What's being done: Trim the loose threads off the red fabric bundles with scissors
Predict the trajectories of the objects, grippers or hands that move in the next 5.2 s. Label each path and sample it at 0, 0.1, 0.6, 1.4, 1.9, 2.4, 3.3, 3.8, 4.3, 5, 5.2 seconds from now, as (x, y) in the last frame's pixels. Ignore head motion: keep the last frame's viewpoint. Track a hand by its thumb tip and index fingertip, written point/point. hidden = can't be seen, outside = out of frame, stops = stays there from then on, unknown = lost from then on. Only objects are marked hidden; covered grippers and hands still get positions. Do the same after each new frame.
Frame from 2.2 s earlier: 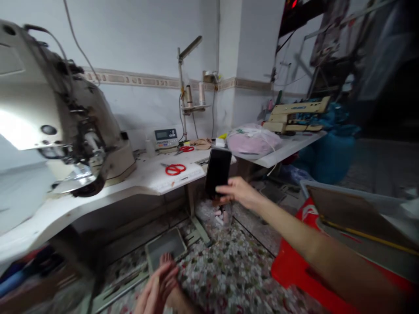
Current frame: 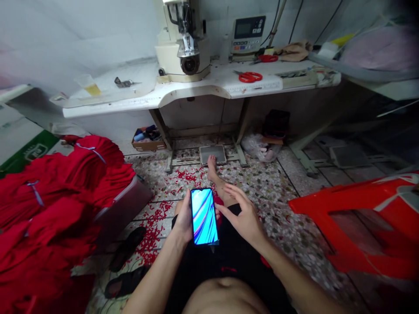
black smartphone: (204, 216) (202, 214) (206, 203) (207, 200) (209, 198) (207, 195) (221, 196) (234, 189) (241, 187) stops
left hand: (192, 190)/(215, 199) (189, 188)/(211, 197) (195, 179)/(215, 189) (195, 176)/(216, 183) (196, 174)/(217, 181) (195, 171)/(216, 178) (212, 173)/(229, 183) (218, 193)/(221, 193) (254, 233)/(256, 232) (250, 229)/(251, 232) (249, 229)/(250, 233)
right hand: (220, 205)/(223, 190) (221, 215)/(223, 198) (214, 240)/(216, 214) (217, 238)/(220, 217) (225, 230)/(227, 213) (222, 231)/(225, 212) (236, 185)/(212, 193) (249, 181)/(225, 184) (257, 181)/(230, 183) stops

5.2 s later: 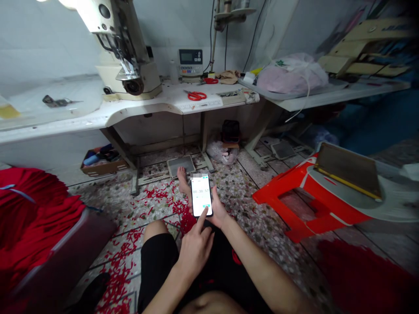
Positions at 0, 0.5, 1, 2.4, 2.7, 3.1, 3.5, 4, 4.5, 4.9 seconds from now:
left hand: (213, 234)/(215, 237) (210, 234)/(211, 238) (210, 233)/(210, 238) (200, 217)/(201, 220) (197, 213)/(197, 217) stops

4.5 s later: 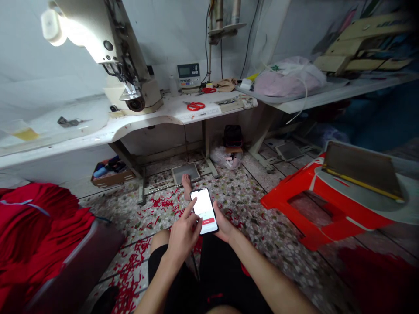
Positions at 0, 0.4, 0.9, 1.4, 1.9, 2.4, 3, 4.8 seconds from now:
black smartphone: (204, 211) (204, 211) (207, 209) (205, 210) (205, 211) (204, 211) (206, 211) (215, 202)
left hand: (199, 220)/(200, 227) (199, 220)/(200, 227) (200, 229)/(204, 230) (214, 236)/(215, 238) (215, 236)/(215, 238) (215, 236)/(214, 239) (220, 243)/(222, 245) outside
right hand: (212, 200)/(195, 207) (213, 199)/(195, 206) (216, 198)/(198, 205) (215, 200)/(195, 210) (215, 199)/(195, 211) (215, 200)/(194, 211) (216, 200)/(195, 213) (227, 194)/(206, 198)

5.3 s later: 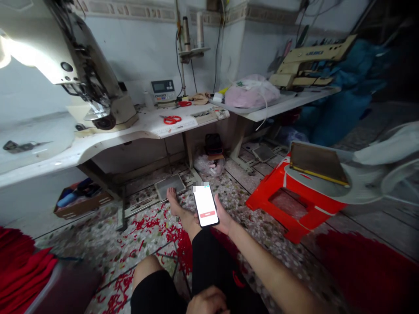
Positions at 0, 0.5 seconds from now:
black smartphone: (206, 205) (240, 132)
right hand: (216, 194)/(196, 205) (248, 121)/(230, 132)

